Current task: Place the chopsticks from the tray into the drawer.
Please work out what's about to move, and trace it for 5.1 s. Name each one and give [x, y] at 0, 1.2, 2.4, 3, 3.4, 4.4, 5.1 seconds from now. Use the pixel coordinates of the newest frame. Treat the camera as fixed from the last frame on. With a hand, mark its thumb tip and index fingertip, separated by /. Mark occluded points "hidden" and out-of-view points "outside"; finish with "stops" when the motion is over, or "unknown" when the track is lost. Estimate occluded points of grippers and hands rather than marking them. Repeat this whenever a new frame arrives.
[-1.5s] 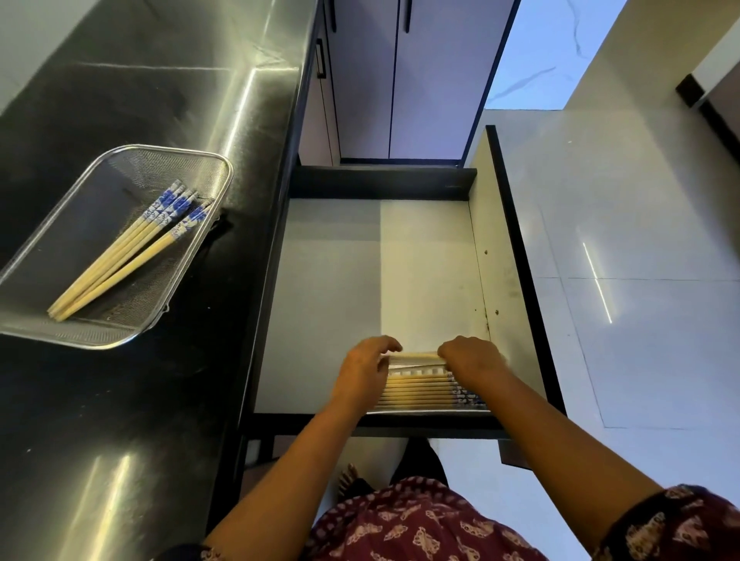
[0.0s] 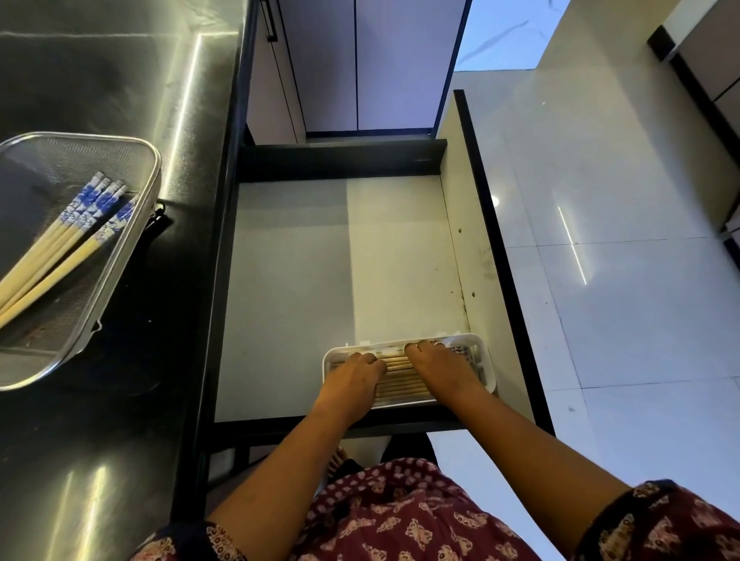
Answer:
bunch of wooden chopsticks with blue-patterned ends: hidden hidden [1, 262] [41, 253] [44, 251] [70, 195] [211, 247]
left hand: [375, 372]/[383, 365] [364, 375]/[374, 365] outside/[2, 270] [21, 305]/[29, 286] [11, 303]/[15, 279] outside [157, 200]/[162, 192]
right hand: [422, 365]/[408, 348] [399, 368]/[401, 361] [49, 243]/[48, 245] [71, 262]/[63, 257] [47, 256]/[38, 251] [74, 199]/[56, 204] [260, 274]/[259, 296]

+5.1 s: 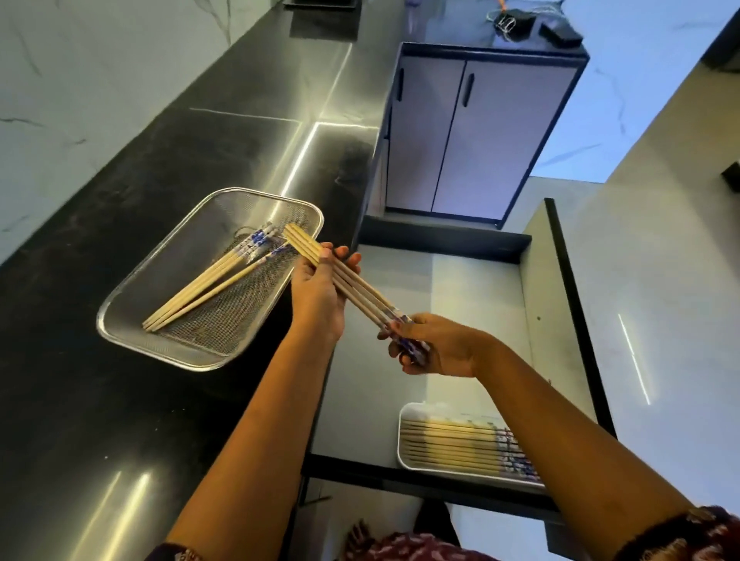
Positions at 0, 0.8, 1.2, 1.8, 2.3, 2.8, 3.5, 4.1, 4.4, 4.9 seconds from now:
bunch of wooden chopsticks with blue-patterned ends: [354, 291] [377, 316] [393, 359] [458, 421] [478, 452] [472, 447] [477, 446] [475, 446] [476, 446] hidden
left hand: [326, 250]/[333, 245] [355, 289]/[353, 280] [372, 331]/[369, 319] [422, 402]/[422, 396] [428, 444]/[433, 427] [439, 466]/[443, 444] [458, 455]/[449, 447] [474, 462]/[452, 444] [465, 456]/[446, 430] [394, 380]/[376, 342]
right hand: [387, 320]/[376, 338] [465, 334]/[432, 340] [429, 368]/[416, 378] [463, 434]/[458, 427] [488, 459]/[478, 447] [483, 460]/[472, 453] [491, 446]/[486, 450] [491, 440]/[484, 437] [473, 440]/[464, 438] [404, 371]/[397, 367]

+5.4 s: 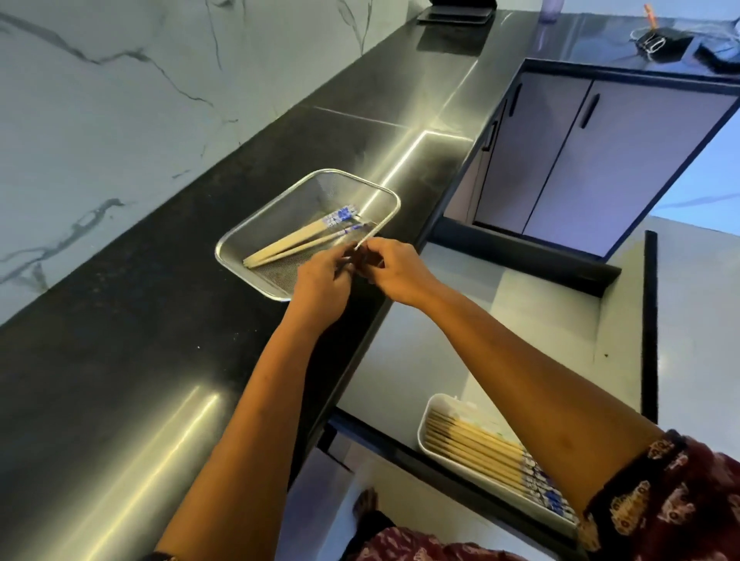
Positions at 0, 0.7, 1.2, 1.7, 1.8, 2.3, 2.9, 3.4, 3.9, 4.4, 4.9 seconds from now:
bunch of wooden chopsticks with blue-patterned ends: [301, 237] [305, 231] [310, 240] [319, 189] [329, 187] [421, 273] [464, 320] [469, 336] [464, 344] [474, 382] [496, 439]
left hand: [348, 267]/[358, 240] [280, 247]/[286, 230] [278, 258]/[292, 245] [290, 204]/[237, 182] [298, 194]/[241, 186] [419, 244]/[429, 236] [457, 286]/[464, 277] [475, 319]/[473, 305] [470, 326]/[467, 316] [462, 353]/[465, 345] [425, 401]/[412, 384]
right hand: [358, 265]/[352, 255] [329, 241]/[312, 217] [315, 233]/[312, 228] [334, 196]/[326, 192] [343, 196]/[337, 195] [418, 277]/[408, 284] [485, 340]/[470, 374] [536, 363]/[496, 371] [511, 372]/[491, 389] [484, 407]/[480, 413] [521, 470]/[531, 471]

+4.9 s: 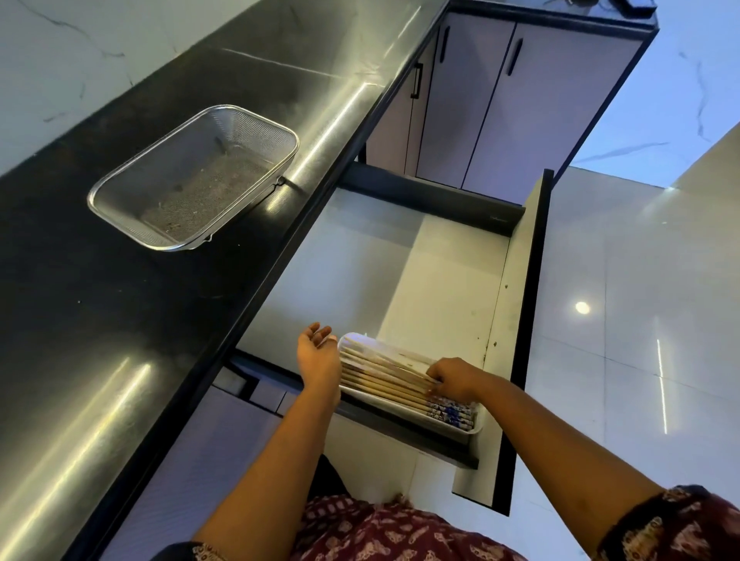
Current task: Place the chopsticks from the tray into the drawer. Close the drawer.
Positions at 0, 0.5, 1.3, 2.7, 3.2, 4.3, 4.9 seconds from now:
bunch of wooden chopsticks with blue-patterned ends: [405, 369] [409, 386] [405, 385] hidden hidden hidden hidden
kitchen drawer with black trim and handle: [395, 301] [395, 301] [395, 301] [395, 301] [395, 301] [379, 272] [332, 255]
left hand: [333, 339]/[323, 325] [367, 381]/[377, 366] [389, 388]/[381, 374] [391, 344]/[394, 348] [456, 380]/[451, 375] [427, 365]/[395, 340] [361, 338]/[343, 327]
right hand: [424, 393]/[435, 393] [426, 402]/[433, 401] [422, 397]/[418, 395] [409, 345]/[411, 343] [467, 366]/[466, 360] [427, 320]/[405, 283] [383, 270]/[363, 262]

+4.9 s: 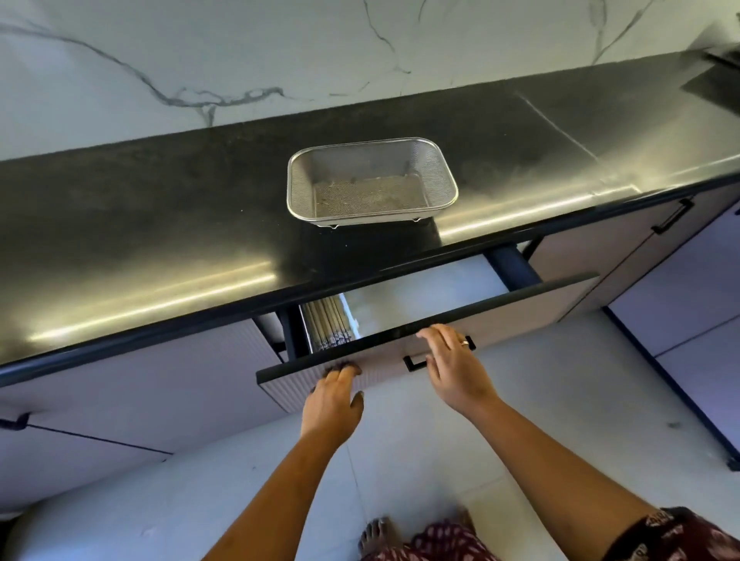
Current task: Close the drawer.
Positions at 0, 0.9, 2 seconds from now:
kitchen drawer with black trim and handle: [410, 307] [418, 291] [421, 284]
left hand: [362, 389]/[360, 367] [350, 330]/[337, 314] [389, 320]/[366, 317]
right hand: [430, 356]/[420, 334] [438, 326]/[411, 297] [426, 321]/[407, 296]

